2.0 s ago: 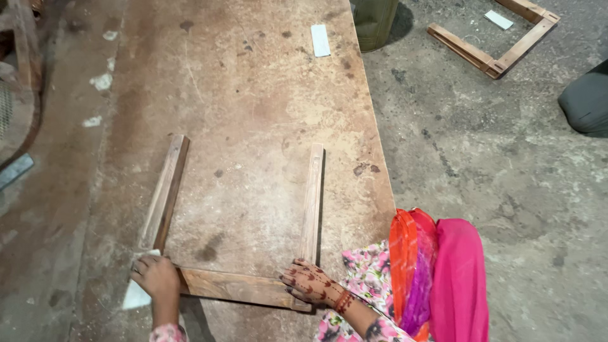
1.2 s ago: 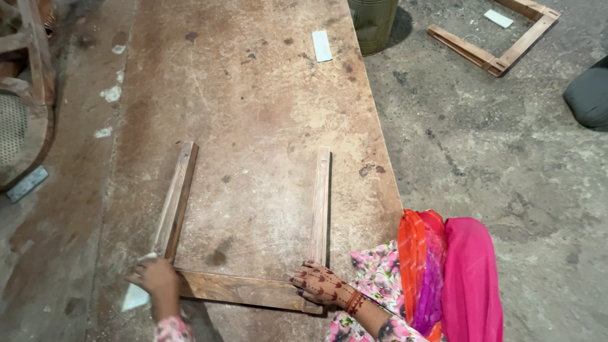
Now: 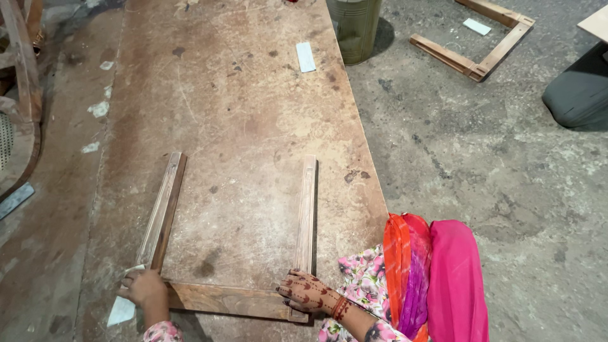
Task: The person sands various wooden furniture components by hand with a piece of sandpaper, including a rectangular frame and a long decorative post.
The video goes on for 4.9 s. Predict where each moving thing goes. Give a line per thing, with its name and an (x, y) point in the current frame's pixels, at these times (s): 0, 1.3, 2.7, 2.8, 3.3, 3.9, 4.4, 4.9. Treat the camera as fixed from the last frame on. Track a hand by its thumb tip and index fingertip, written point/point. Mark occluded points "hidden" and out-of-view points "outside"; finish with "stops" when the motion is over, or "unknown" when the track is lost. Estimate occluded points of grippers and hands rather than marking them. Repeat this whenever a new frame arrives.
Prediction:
U-shaped wooden frame with carved legs: (231, 299) (231, 296) (216, 289) stops
folded pale sandpaper: (124, 300) (132, 298) (275, 284) (267, 286) (265, 286) (272, 290) stops
left hand: (154, 268)/(140, 270) (154, 275)/(144, 264) (287, 289)/(292, 270) (278, 281)/(280, 268) (285, 289)/(291, 281) (297, 290)/(301, 281) stops
right hand: (289, 305)/(278, 288) (287, 305)/(276, 286) (303, 274)/(297, 243) (304, 275)/(302, 242) (310, 282)/(303, 247) (312, 269)/(309, 243) (318, 257)/(318, 237) (318, 258)/(320, 239)

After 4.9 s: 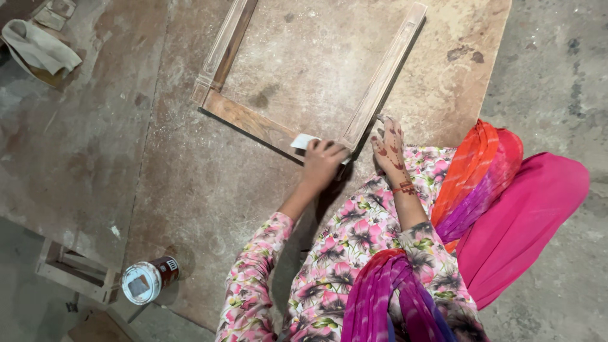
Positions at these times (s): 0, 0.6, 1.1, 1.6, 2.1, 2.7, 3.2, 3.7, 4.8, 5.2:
U-shaped wooden frame with carved legs: (266, 127) (262, 130) (271, 133) (266, 136) (269, 98) (293, 71) (292, 56) (285, 55) (292, 40) (287, 41)
folded pale sandpaper: (317, 147) (298, 146) (277, 166) (278, 165) (176, 172) (157, 170) (151, 150) (165, 129) (153, 134) (132, 118)
left hand: (339, 158)/(346, 154) (322, 154)/(331, 148) (276, 175)/(277, 159) (279, 171)/(280, 158) (157, 164)/(139, 168) (189, 150)/(175, 137) (193, 132)/(184, 106) (202, 109)/(199, 91) (208, 125)/(196, 120) (189, 106)/(183, 110)
right hand: (373, 137)/(383, 118) (365, 148)/(368, 121) (352, 148)/(337, 139) (341, 170)/(336, 146) (263, 168)/(270, 124) (214, 98)/(239, 84) (214, 77)/(219, 60) (210, 63)/(222, 50) (195, 45)/(220, 40) (188, 43)/(213, 36)

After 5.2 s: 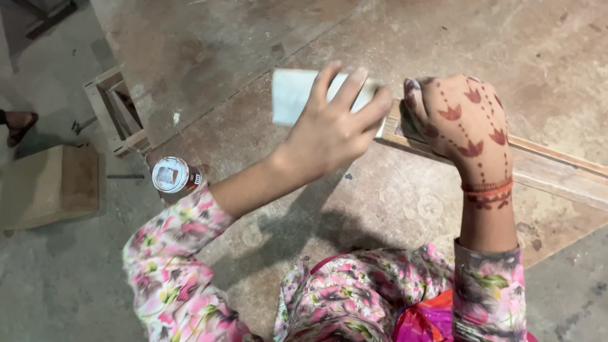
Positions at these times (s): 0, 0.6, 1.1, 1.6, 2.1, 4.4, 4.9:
U-shaped wooden frame with carved legs: (480, 152) (486, 146) (487, 147) (485, 154) (487, 147) (488, 134) (497, 128)
folded pale sandpaper: (325, 102) (364, 88) (329, 104) (323, 135) (327, 135) (335, 91) (331, 96)
left hand: (370, 129)/(361, 125) (365, 95)/(383, 77) (366, 122)/(367, 112) (361, 151)/(367, 132) (361, 143)/(375, 127) (382, 100)/(387, 94) (373, 103)/(388, 85)
right hand: (411, 90)/(426, 98) (412, 89)/(425, 95) (407, 92)/(424, 95) (405, 101)/(417, 93) (415, 85)/(428, 80) (421, 71)/(429, 78) (422, 63)/(430, 68)

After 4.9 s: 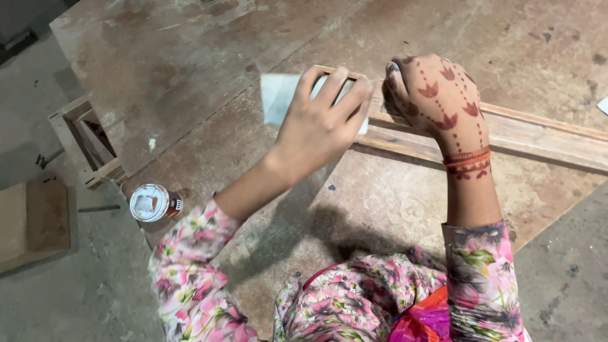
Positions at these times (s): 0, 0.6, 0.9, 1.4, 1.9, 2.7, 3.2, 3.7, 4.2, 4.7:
U-shaped wooden frame with carved legs: (465, 126) (463, 129) (463, 138) (469, 149) (480, 143) (523, 160) (484, 139) (573, 187) (572, 198) (575, 204)
folded pale sandpaper: (313, 104) (315, 122) (329, 104) (336, 89) (341, 194) (409, 231) (415, 216) (515, 280) (490, 264) (483, 261)
left hand: (353, 109)/(365, 92) (352, 132)/(358, 117) (358, 108)/(375, 91) (365, 99)/(381, 84) (373, 220)/(381, 206) (403, 224)/(413, 220) (415, 216)/(416, 208) (433, 248)/(437, 188) (442, 252)/(464, 209) (439, 257)/(461, 221)
right hand: (394, 71)/(402, 75) (398, 76)/(405, 80) (399, 79)/(406, 83) (399, 87)/(408, 87) (415, 99)/(424, 99) (428, 127)/(445, 124) (429, 220)/(441, 194) (533, 281)/(555, 285) (492, 263)/(508, 264) (474, 262)/(495, 246)

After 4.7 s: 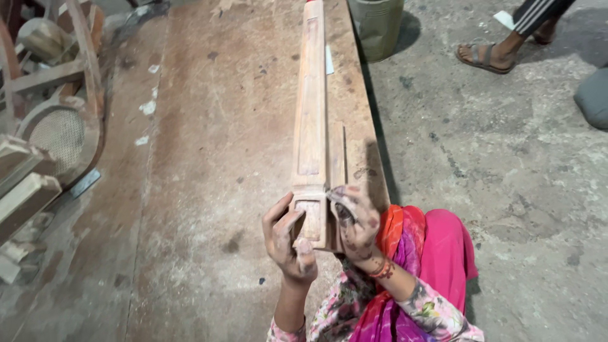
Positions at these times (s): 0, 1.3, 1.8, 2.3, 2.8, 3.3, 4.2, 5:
folded pale sandpaper: (343, 207) (340, 209) (338, 210) (347, 200) (357, 200) (360, 196) stops
left hand: (303, 239)/(296, 208) (304, 242)/(301, 218) (301, 246)/(298, 218) (311, 241)/(308, 213) (326, 237)/(315, 210) (330, 241)/(318, 212) (331, 240)/(303, 220) (331, 235)/(306, 220)
right hand: (342, 213)/(335, 195) (337, 209)/(334, 196) (335, 212)/(333, 199) (345, 207)/(343, 194) (351, 201)/(348, 188) (353, 201)/(352, 187) (350, 197)/(367, 183) (353, 194)/(354, 183)

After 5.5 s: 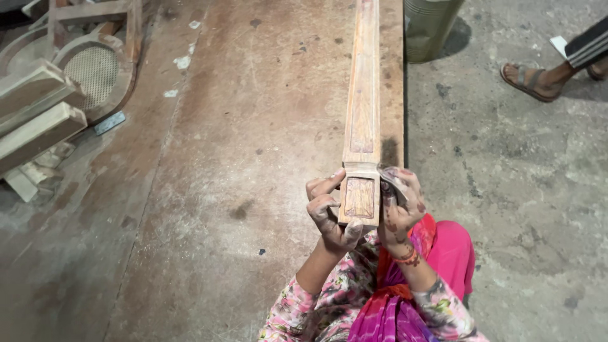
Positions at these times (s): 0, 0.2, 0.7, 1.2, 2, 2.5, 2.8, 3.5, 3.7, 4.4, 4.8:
folded pale sandpaper: (393, 186) (389, 188) (385, 186) (388, 166) (386, 166) (393, 168) (375, 172) (384, 171) (389, 175) (392, 175) (385, 180)
left hand: (360, 223)/(335, 201) (358, 225)/(332, 201) (356, 224)/(330, 200) (357, 227)/(330, 203) (355, 226)/(328, 202) (355, 225)/(331, 202) (346, 223)/(322, 201) (347, 225)/(325, 202) stops
right hand: (385, 190)/(387, 178) (381, 190)/(384, 179) (375, 185)/(378, 177) (371, 170)/(378, 160) (372, 173)/(384, 153) (374, 170)/(381, 166) (366, 173)/(371, 160) (365, 174)/(377, 171) (371, 176)/(380, 174) (386, 171)/(392, 167) (373, 175)/(380, 170)

